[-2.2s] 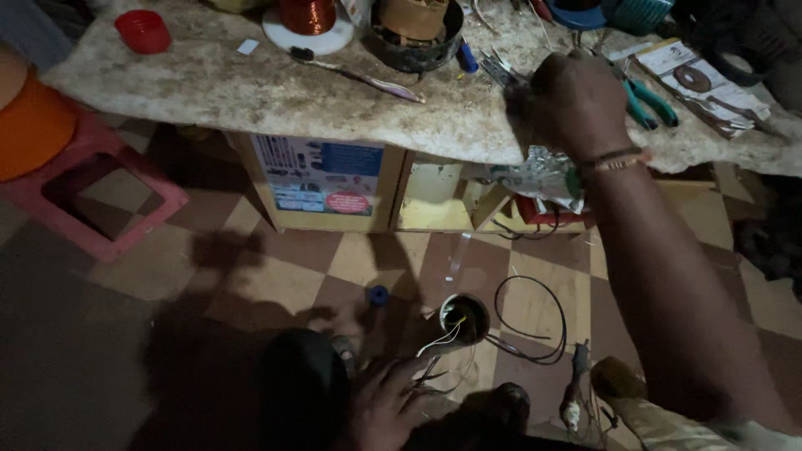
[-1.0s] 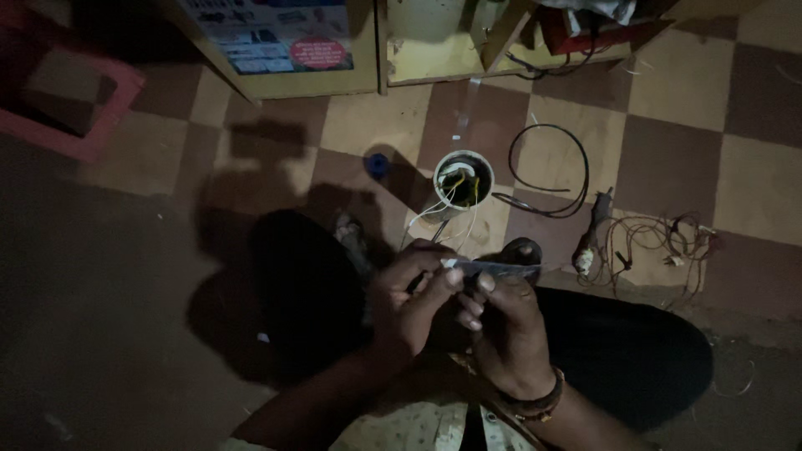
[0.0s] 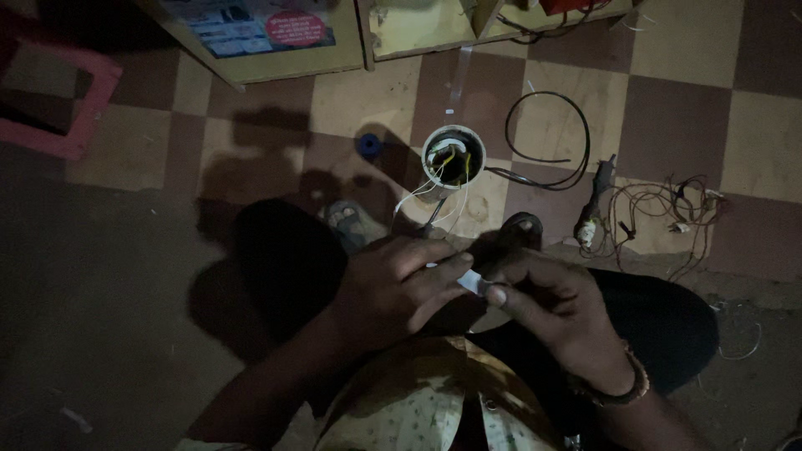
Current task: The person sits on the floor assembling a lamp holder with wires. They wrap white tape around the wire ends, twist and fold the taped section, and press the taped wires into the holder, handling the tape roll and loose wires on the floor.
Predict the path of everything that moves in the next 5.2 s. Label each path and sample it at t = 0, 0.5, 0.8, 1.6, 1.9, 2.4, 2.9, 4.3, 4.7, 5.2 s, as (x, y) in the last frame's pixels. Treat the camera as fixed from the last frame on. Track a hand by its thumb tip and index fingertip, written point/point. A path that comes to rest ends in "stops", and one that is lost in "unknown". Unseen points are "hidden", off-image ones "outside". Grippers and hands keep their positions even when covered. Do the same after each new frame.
strip of tape with white backing: (474, 282) (481, 280) (476, 286) (476, 298) (489, 278) (460, 265) (474, 292) (469, 288) (463, 299) (468, 312)
left hand: (465, 293)/(467, 259) (471, 294)/(475, 276) (460, 283)/(467, 281) (448, 295)/(461, 315) (463, 317)/(458, 300) (470, 301)/(471, 276) (459, 293)/(463, 285) (460, 308)/(461, 293) (454, 318)/(454, 301) (452, 313)/(451, 308)
right hand: (503, 295)/(494, 289) (492, 290)/(491, 284) (491, 291)/(487, 291) (506, 289)/(496, 296) (509, 287)/(503, 286) (494, 297)/(493, 291) (493, 305)/(492, 300) (477, 309)/(478, 301) (475, 322)/(472, 313) (487, 324)/(484, 317)

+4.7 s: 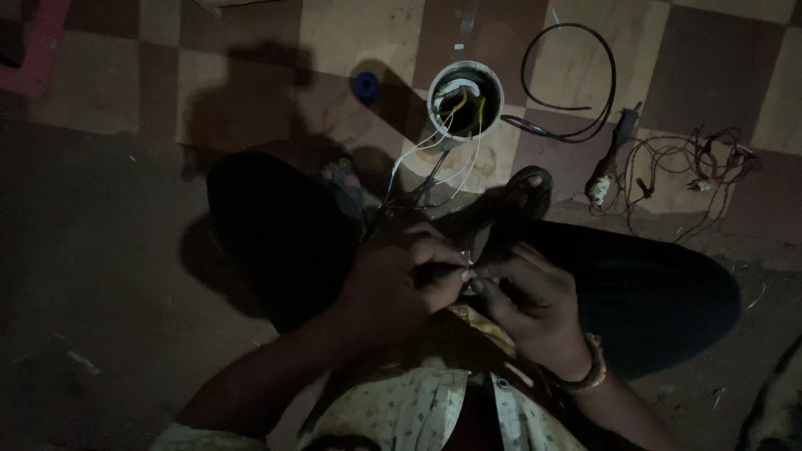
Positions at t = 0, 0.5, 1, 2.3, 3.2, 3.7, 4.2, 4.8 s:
strip of tape with white backing: (470, 259) (475, 274) (475, 262) (463, 259) (471, 259) (471, 248) (474, 243) (461, 261)
left hand: (460, 279)/(460, 261) (459, 275)/(457, 269) (458, 254)/(459, 264) (448, 271)/(452, 261) (456, 266)/(456, 260) (469, 302)/(471, 291) (456, 270)/(459, 251) (445, 276)/(449, 260)
right hand: (482, 284)/(479, 274) (495, 286)/(492, 278) (493, 280)/(488, 276) (501, 272)/(492, 251) (481, 280)/(487, 230) (484, 265)/(515, 214) (477, 270)/(510, 224) (471, 282)/(480, 236)

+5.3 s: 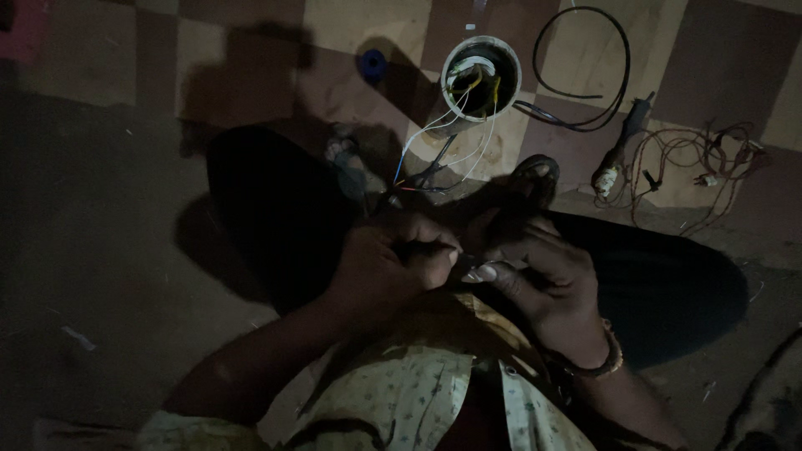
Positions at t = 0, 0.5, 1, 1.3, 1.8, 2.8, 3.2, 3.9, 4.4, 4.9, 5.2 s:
strip of tape with white backing: (469, 267) (506, 206) (471, 199) (464, 192) (460, 195) (441, 191) (460, 110) (443, 178) (513, 167) (441, 99) (400, 112)
thin white lead wires spliced to a cable: (429, 153) (429, 153) (434, 148) (447, 156) (450, 156) (446, 160) (434, 138) (437, 148) (452, 129) (446, 148) (446, 159)
left hand: (451, 263)/(453, 255) (432, 207)/(422, 177) (435, 188)/(437, 155) (440, 189)/(439, 153) (431, 181)/(437, 162) (429, 175)/(444, 164) (433, 181)/(446, 154) (423, 172)/(428, 167) (447, 174)/(453, 159) (445, 176)/(451, 150) (434, 180)/(432, 167)
right hand: (482, 271)/(486, 262) (515, 185)/(513, 186) (473, 181)/(467, 180) (466, 172)/(460, 175) (466, 179)/(459, 173) (484, 168)/(478, 154) (453, 125)/(458, 121) (457, 164)/(452, 137) (484, 129)/(476, 123) (442, 117)/(443, 114) (462, 168)/(454, 117)

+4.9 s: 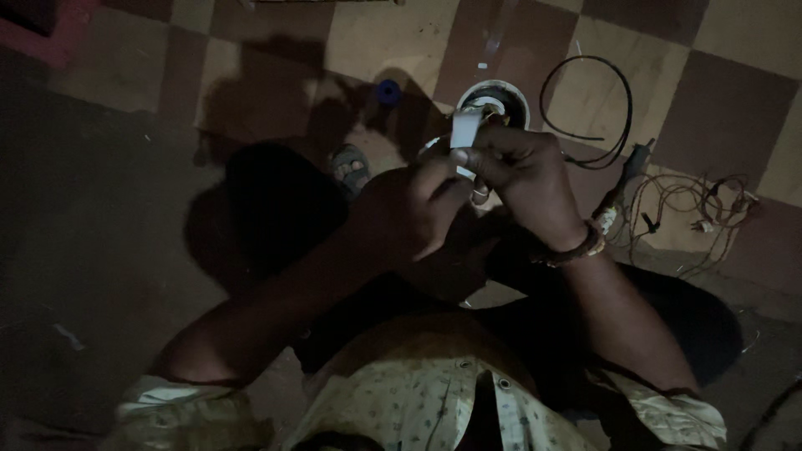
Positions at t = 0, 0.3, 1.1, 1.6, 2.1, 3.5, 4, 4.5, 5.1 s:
strip of tape with white backing: (464, 138) (424, 146) (478, 204) (466, 185) (475, 184) (483, 116) (465, 201) (437, 137) (464, 207)
thin white lead wires spliced to a cable: (466, 182) (464, 191) (480, 196) (475, 151) (477, 165) (488, 194) (475, 185) (479, 184) (469, 166)
left hand: (461, 206)/(469, 184) (450, 209)/(449, 197) (472, 199)/(487, 189) (455, 167)/(469, 153) (468, 172)/(470, 169) (480, 193)/(493, 173) (458, 197)/(467, 188) (453, 213)/(471, 182) (456, 192)/(469, 186)
right hand: (463, 154)/(464, 151) (479, 201)/(475, 155) (461, 127)/(455, 118) (476, 245)/(481, 223) (498, 171)/(488, 140) (483, 141)/(475, 137) (485, 183)/(479, 159) (487, 186)/(469, 167) (478, 190)/(474, 165)

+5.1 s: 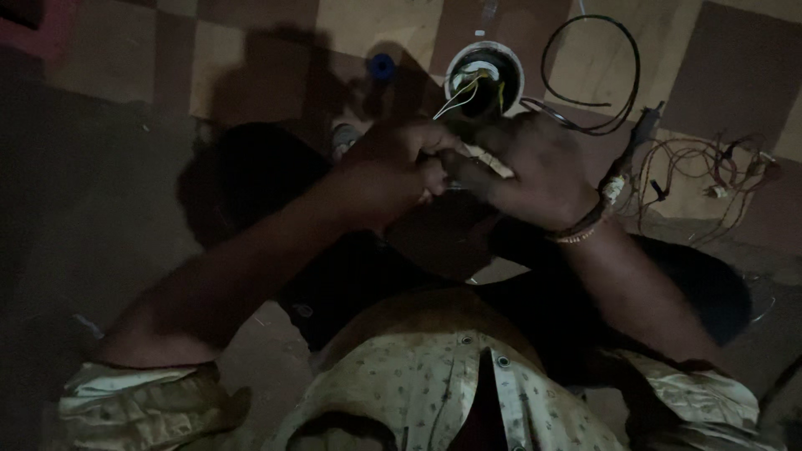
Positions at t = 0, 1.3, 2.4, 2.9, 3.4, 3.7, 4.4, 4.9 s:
strip of tape with white backing: (454, 184) (406, 123) (473, 183) (465, 129) (434, 99) (432, 137) (449, 236) (459, 85)
thin white lead wires spliced to a cable: (456, 138) (452, 165) (468, 149) (470, 161) (469, 163) (466, 176) (461, 144) (475, 162)
left hand: (443, 168)/(458, 160) (437, 186)/(435, 177) (450, 162)/(464, 149) (466, 173)/(462, 159) (463, 172)/(458, 157) (454, 193)/(455, 179) (446, 184)/(465, 172) (470, 172)/(467, 149)
right hand: (468, 165)/(461, 137) (471, 178)/(456, 142) (470, 200)/(457, 201) (464, 104)/(464, 99) (468, 117)/(465, 83) (482, 179)/(472, 144) (487, 188)/(482, 184) (468, 112)/(471, 117)

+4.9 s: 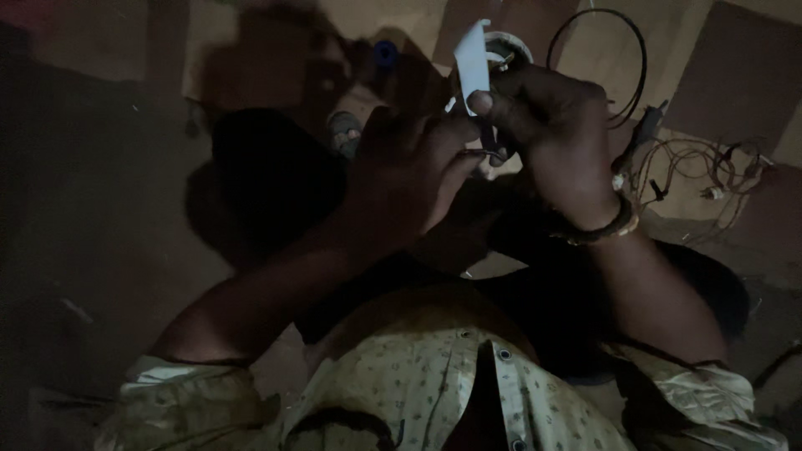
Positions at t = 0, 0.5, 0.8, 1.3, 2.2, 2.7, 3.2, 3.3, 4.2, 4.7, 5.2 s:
strip of tape with white backing: (472, 73) (437, 105) (439, 92) (484, 159) (481, 73) (453, 85) (447, 95) (461, 105) (466, 224) (494, 83) (463, 76)
thin white lead wires spliced to a cable: (486, 153) (473, 156) (465, 153) (466, 142) (481, 144) (482, 148) (477, 153) (479, 155) (491, 138) (494, 152) (488, 138)
left hand: (480, 163)/(479, 140) (457, 172)/(457, 160) (451, 162)/(459, 156) (460, 153)/(468, 143) (478, 147)/(482, 132) (474, 156)/(478, 141) (460, 165)/(473, 151) (460, 161)/(475, 142) (477, 156)/(484, 139) (487, 164)/(485, 139) (482, 142)/(484, 128)
right hand: (481, 101)/(483, 107) (491, 170)/(486, 113) (480, 146)/(471, 119) (481, 161)/(476, 151) (482, 95)/(485, 94) (500, 123)/(501, 64) (501, 146)/(480, 126) (501, 149)/(482, 141) (491, 182)/(478, 177) (492, 96)/(496, 95) (505, 132)/(510, 53)

